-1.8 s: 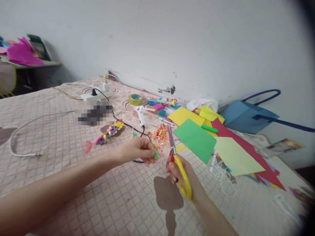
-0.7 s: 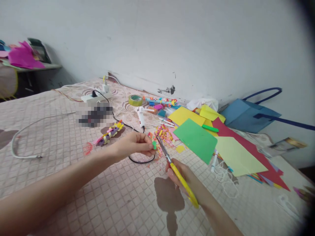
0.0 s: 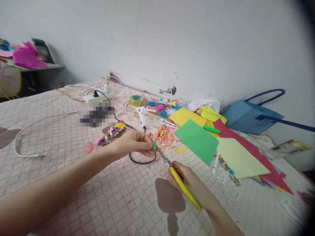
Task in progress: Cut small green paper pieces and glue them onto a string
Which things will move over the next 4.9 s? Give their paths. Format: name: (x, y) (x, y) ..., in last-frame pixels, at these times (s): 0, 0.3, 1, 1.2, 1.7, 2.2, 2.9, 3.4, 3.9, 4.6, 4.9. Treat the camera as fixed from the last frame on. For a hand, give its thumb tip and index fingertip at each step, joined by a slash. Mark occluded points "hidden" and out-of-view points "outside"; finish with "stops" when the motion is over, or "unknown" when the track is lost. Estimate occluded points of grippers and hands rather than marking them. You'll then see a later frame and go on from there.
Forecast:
scissors with yellow and red handles: (173, 171) (172, 171) (173, 171) (172, 170) (173, 169) (173, 168) (173, 168) (173, 168) (173, 167) (174, 165) (176, 164)

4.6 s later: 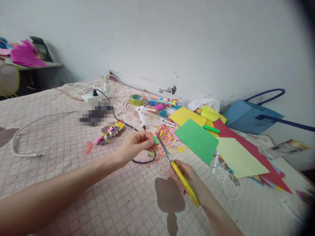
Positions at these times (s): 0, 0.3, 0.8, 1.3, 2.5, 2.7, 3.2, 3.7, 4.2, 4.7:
scissors with yellow and red handles: (174, 165) (176, 164) (182, 161) (173, 161) (173, 162) (177, 161) (173, 163) (172, 163) (177, 161) (175, 161)
small green paper cutout: (156, 140) (157, 142) (162, 156) (163, 163) (161, 165) (162, 164) stops
left hand: (156, 142)/(153, 143) (157, 143)/(154, 145) (162, 157)/(158, 160) (160, 164)/(160, 165) (165, 164)/(161, 164) (165, 162)/(161, 163) (166, 162)/(161, 164) (165, 164)/(160, 164) (163, 164)/(162, 161) (165, 166)/(162, 162)
right hand: (165, 171)/(173, 175) (166, 169)/(173, 173) (168, 164)/(173, 162) (162, 166)/(168, 162) (160, 168)/(166, 162) (163, 166)/(168, 163) (161, 167)/(166, 162) (161, 167)/(166, 161) (164, 165)/(169, 163) (163, 165)/(168, 163)

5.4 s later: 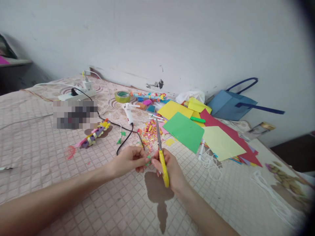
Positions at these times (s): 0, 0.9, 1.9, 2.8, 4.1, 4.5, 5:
scissors with yellow and red handles: (161, 154) (185, 141) stops
small green paper cutout: (149, 161) (146, 158) (123, 140) (117, 140) (116, 140) (115, 139) (116, 135)
white hot glue gun: (129, 111) (129, 111) (129, 111) (129, 111) (129, 107) (141, 110) (149, 127)
left hand: (152, 159)/(145, 162) (143, 159)/(143, 160) (125, 136)/(122, 143) (118, 138)/(118, 139) (114, 140)/(113, 141) (114, 138)/(113, 138) (112, 136)/(112, 136)
right hand: (151, 159)/(156, 158) (186, 143)/(193, 140) (152, 136)/(148, 136) (129, 131)/(127, 131) (128, 113)/(130, 116) (139, 119)/(140, 124) (150, 134)/(150, 142)

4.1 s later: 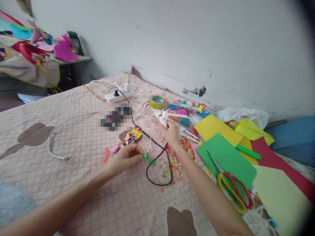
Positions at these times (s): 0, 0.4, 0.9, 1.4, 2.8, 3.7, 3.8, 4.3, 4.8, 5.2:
white hot glue gun: (163, 118) (179, 131) (187, 157) (185, 166) (187, 143) (171, 124) stops
left hand: (144, 157)/(143, 156) (144, 154)/(143, 152) (144, 153)/(144, 154) (142, 161)/(147, 163) (142, 161)/(146, 164) (139, 156)/(142, 159) (139, 157)/(143, 159) (142, 157)/(145, 159) stops
right hand: (161, 124)/(163, 128) (174, 141)/(174, 145) (187, 167)/(183, 175) (186, 179)/(183, 189) (184, 153)/(187, 164) (161, 144)/(160, 146) (157, 147)/(157, 149) (156, 143)/(155, 144) stops

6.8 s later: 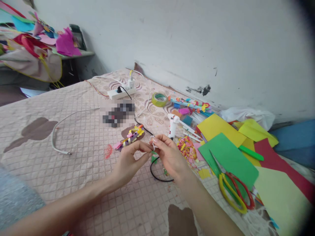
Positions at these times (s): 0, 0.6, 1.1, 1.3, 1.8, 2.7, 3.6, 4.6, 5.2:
small green paper cutout: (153, 152) (154, 152) (152, 151) (151, 151) (147, 148) (147, 148) (148, 153) hidden (149, 182)
white string with green paper piece: (155, 153) (156, 154) (155, 157) (155, 158) (155, 158) (154, 157) (164, 157) (154, 160) (153, 156)
left hand: (150, 153)/(151, 154) (149, 152)/(149, 152) (151, 150)/(148, 150) (151, 151)/(147, 148) (147, 148)/(143, 142) (146, 149)/(143, 142) (147, 154)/(144, 138) unknown
right hand: (154, 141)/(156, 142) (155, 139)/(155, 143) (155, 150)/(156, 151) (155, 150)/(156, 151) (163, 149)/(161, 150) (158, 161)/(155, 162) (156, 144)/(147, 130) (157, 162)/(153, 163) (159, 161)/(154, 163)

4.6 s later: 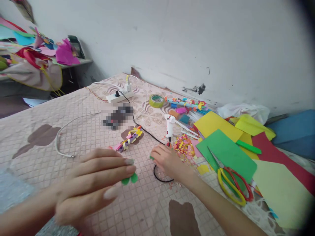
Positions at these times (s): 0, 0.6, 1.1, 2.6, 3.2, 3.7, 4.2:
small green paper cutout: hidden (145, 175) (145, 174) (142, 168) (142, 167) (141, 165) (140, 165)
white string with green paper piece: (152, 157) (151, 154) (151, 154) (144, 165) (144, 165) (142, 163) (142, 161)
right hand: (156, 161)/(152, 161) (158, 160)/(153, 161) (156, 160)/(153, 159) (151, 173)/(144, 172) (147, 174)/(144, 173) (145, 170)/(142, 168) (147, 169)/(142, 169)

